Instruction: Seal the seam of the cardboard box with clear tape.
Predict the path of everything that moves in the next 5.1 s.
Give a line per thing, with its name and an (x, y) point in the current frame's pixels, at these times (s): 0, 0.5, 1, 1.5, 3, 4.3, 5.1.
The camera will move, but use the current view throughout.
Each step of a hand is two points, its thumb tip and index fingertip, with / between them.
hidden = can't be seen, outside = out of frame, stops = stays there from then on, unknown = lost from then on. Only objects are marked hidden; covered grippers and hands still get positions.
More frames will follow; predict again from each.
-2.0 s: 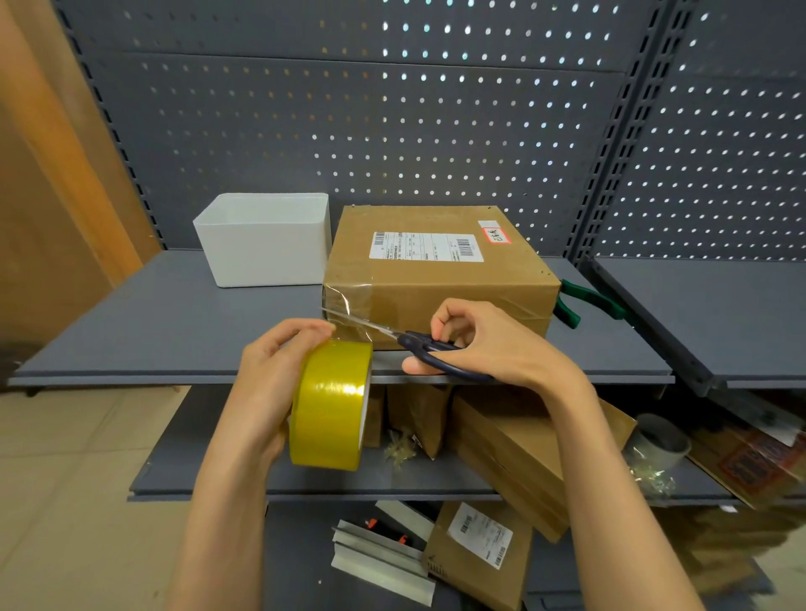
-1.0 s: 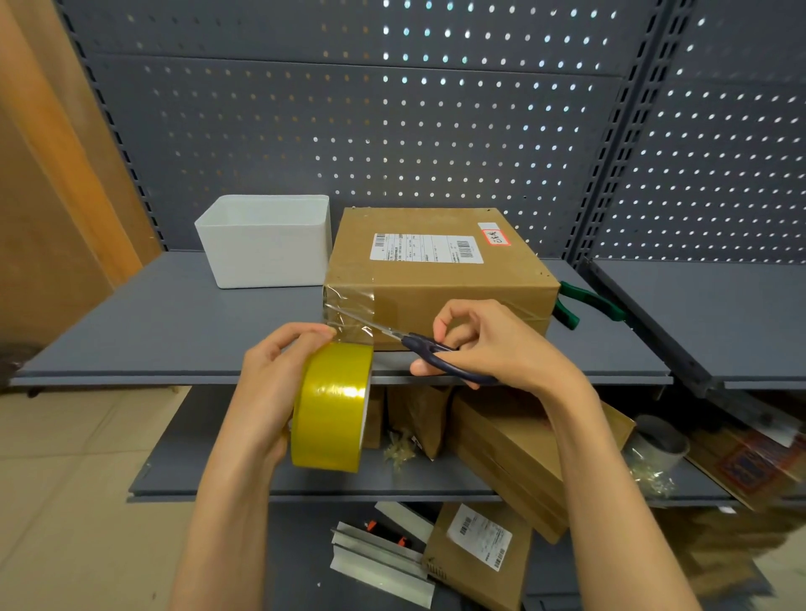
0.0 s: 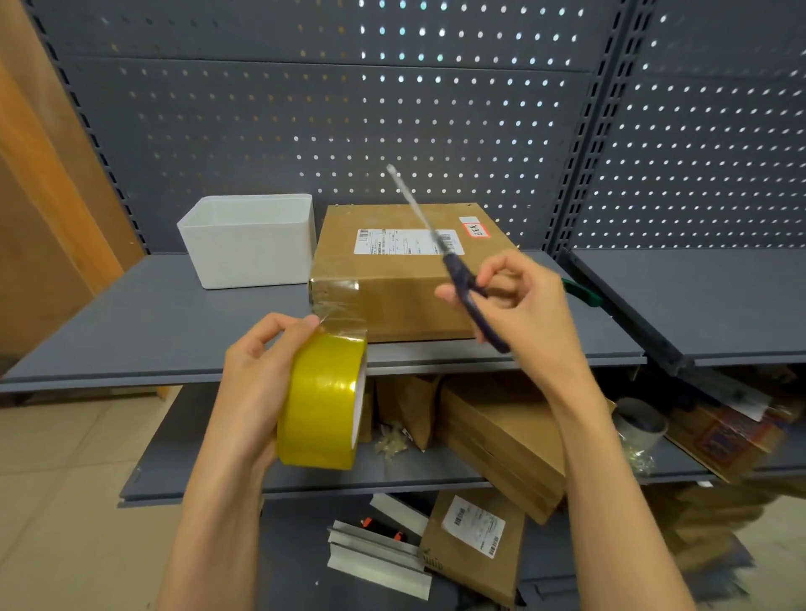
yellowish roll of clear tape: (321, 401) (345, 387) (325, 386) (242, 325) (204, 321) stops
dark-handled scissors: (457, 270) (585, 318) (555, 340) (561, 339) stops
left hand: (316, 310)/(317, 336) (339, 307)/(348, 320) (316, 310)/(327, 327) (238, 262)/(239, 273) (324, 279)/(329, 244) (322, 310)/(328, 253) (321, 297)/(322, 252)
right hand: (439, 293)/(478, 288) (575, 321)/(601, 311) (551, 335)/(569, 325) (560, 276)/(554, 270) (331, 269)/(330, 240) (337, 301)/(330, 253) (320, 281)/(323, 259)

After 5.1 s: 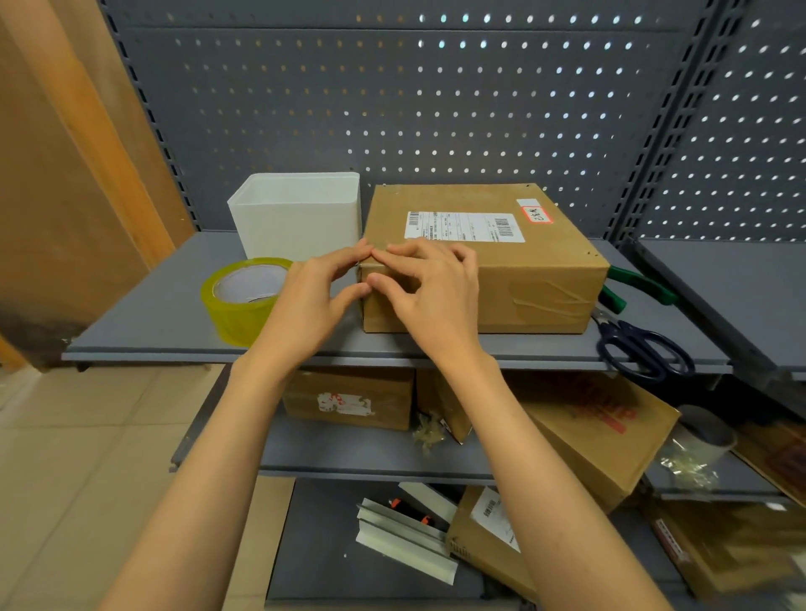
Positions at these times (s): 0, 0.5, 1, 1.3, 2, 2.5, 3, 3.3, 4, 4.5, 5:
flat cardboard box with shipping label and red sticker: (480, 253) (480, 253) (478, 253) (487, 208) (504, 116) (473, 172) (469, 252) (464, 256) (463, 252) (471, 253) (471, 253)
left hand: (371, 282)/(373, 235) (355, 250)/(361, 246) (375, 244)/(388, 255) (363, 235)/(377, 228) (454, 219)/(396, 179) (327, 198)/(368, 199) (353, 240)/(370, 244) (349, 239)/(374, 248) (345, 236)/(365, 251) (299, 285)/(286, 261) (296, 298)/(270, 286)
right hand: (371, 266)/(374, 242) (589, 235)/(607, 218) (596, 251)/(574, 260) (610, 249)/(600, 237) (530, 228)/(586, 205) (631, 212)/(608, 204) (597, 258)/(576, 261) (584, 248)/(567, 261) (591, 241)/(567, 247) (454, 260)/(453, 244) (395, 287)/(390, 275)

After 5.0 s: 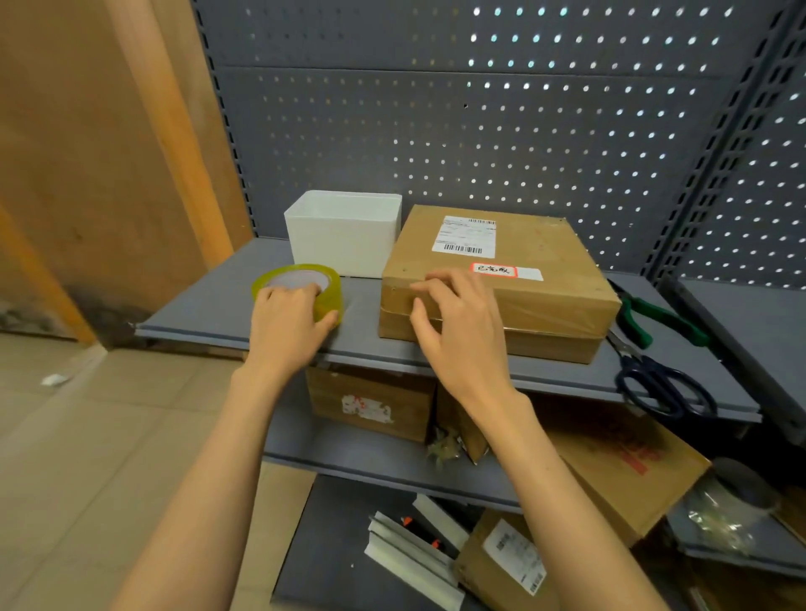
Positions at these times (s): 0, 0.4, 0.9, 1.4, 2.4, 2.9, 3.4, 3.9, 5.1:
yellowish roll of clear tape: (297, 300) (297, 260) (340, 303) (352, 317) (386, 383) (385, 364) (391, 351) (391, 339) (382, 362)
left hand: (333, 303)/(311, 289) (313, 248)/(306, 255) (354, 288)/(358, 290) (371, 306)/(371, 300) (410, 337)/(414, 347) (401, 314)/(411, 327) (404, 306)/(417, 316) (399, 293)/(419, 309) (395, 306)/(409, 330)
right hand: (420, 299)/(417, 289) (398, 278)/(388, 263) (376, 258)/(373, 223) (384, 267)/(375, 244) (406, 301)/(404, 303) (401, 239)/(401, 239) (396, 239)/(394, 240) (392, 246)/(393, 249) (407, 262)/(388, 255)

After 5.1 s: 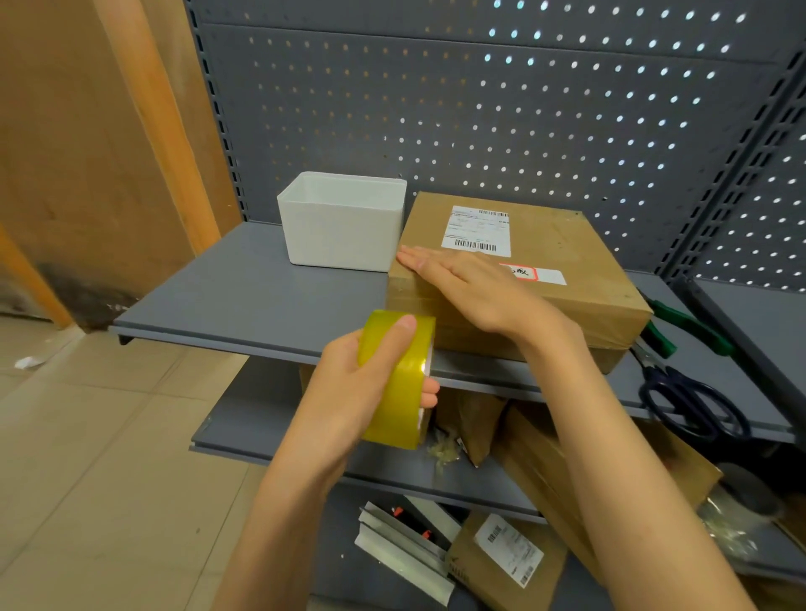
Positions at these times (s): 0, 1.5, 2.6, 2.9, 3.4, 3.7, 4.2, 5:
yellowish roll of clear tape: (395, 379) (388, 408) (382, 404) (381, 402) (385, 397) (386, 390) stops
dark-handled scissors: (680, 394) (680, 394) (680, 394) (680, 394) (680, 394) (680, 394) (666, 377) (548, 363)
left hand: (410, 314)/(424, 339) (407, 326)/(384, 325) (401, 321)/(399, 317) (394, 320)/(397, 317) (394, 316)/(401, 315) (403, 300)/(406, 305) stops
right hand: (418, 259)/(396, 249) (415, 255)/(394, 244) (414, 257)/(396, 244) (414, 255)/(396, 243) (439, 262)/(438, 221) (644, 293)/(640, 282) (666, 382)/(695, 367) (512, 398)/(570, 365)

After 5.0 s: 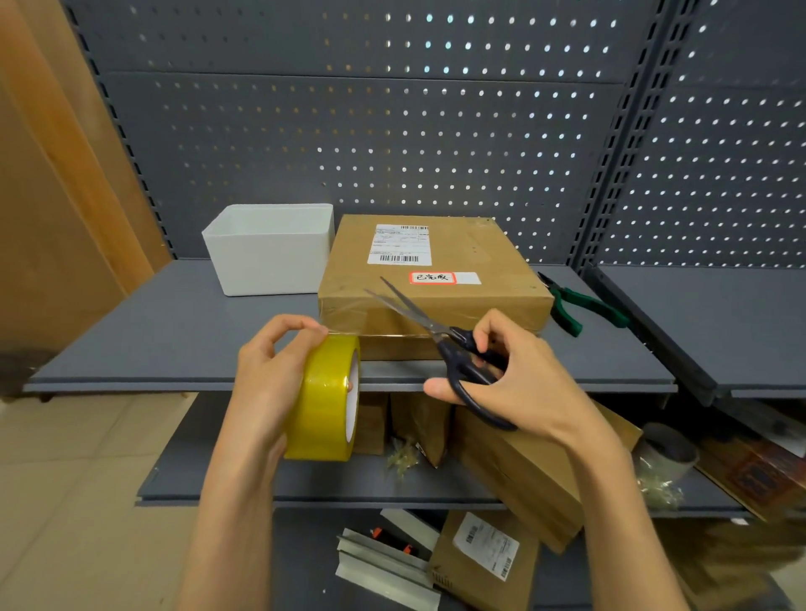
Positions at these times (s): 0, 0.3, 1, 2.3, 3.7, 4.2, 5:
yellowish roll of clear tape: (321, 397) (321, 398) (318, 400) (313, 407) (309, 370) (225, 311) (221, 326)
dark-handled scissors: (453, 354) (458, 370) (393, 350) (406, 368) (559, 355) stops
left hand: (327, 317)/(332, 323) (326, 320)/(332, 326) (322, 320)/(327, 327) (313, 325)/(315, 332) (304, 291)/(309, 301) (255, 274)/(248, 273) (282, 309)/(261, 276)
right hand: (428, 390)/(479, 354) (443, 406)/(485, 373) (391, 377)/(439, 354) (397, 399)/(452, 379) (561, 348)/(570, 334) (513, 284)/(511, 287) (445, 300)/(445, 302)

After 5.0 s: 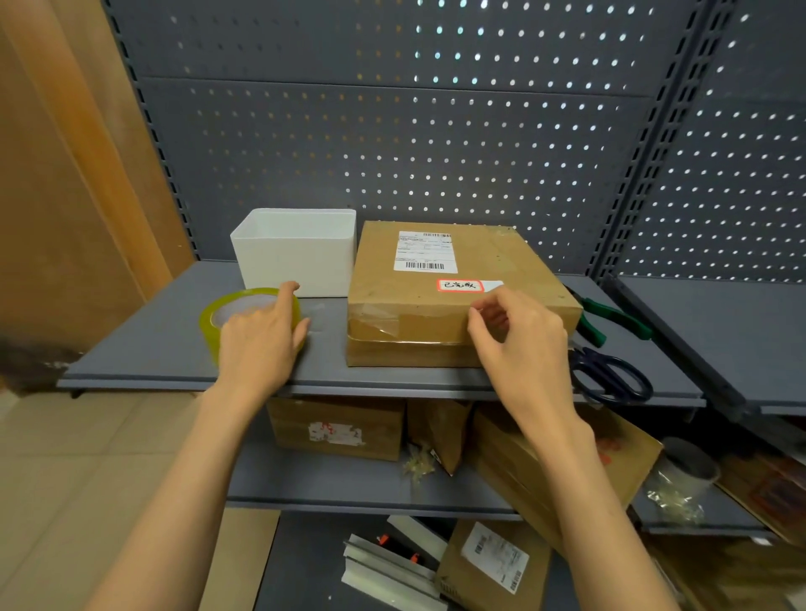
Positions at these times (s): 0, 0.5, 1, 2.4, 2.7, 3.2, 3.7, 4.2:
left hand: (308, 312)/(288, 279) (370, 297)/(373, 258) (352, 293)/(361, 274) (358, 308)/(366, 280) (358, 307)/(365, 281) (338, 302)/(340, 287) (308, 319)/(311, 307) (289, 324)/(254, 304)
right hand: (474, 308)/(473, 309) (370, 290)/(375, 252) (396, 294)/(390, 277) (367, 302)/(370, 285) (368, 303)/(369, 282) (554, 300)/(556, 279) (584, 315)/(591, 296) (582, 313)/(589, 289)

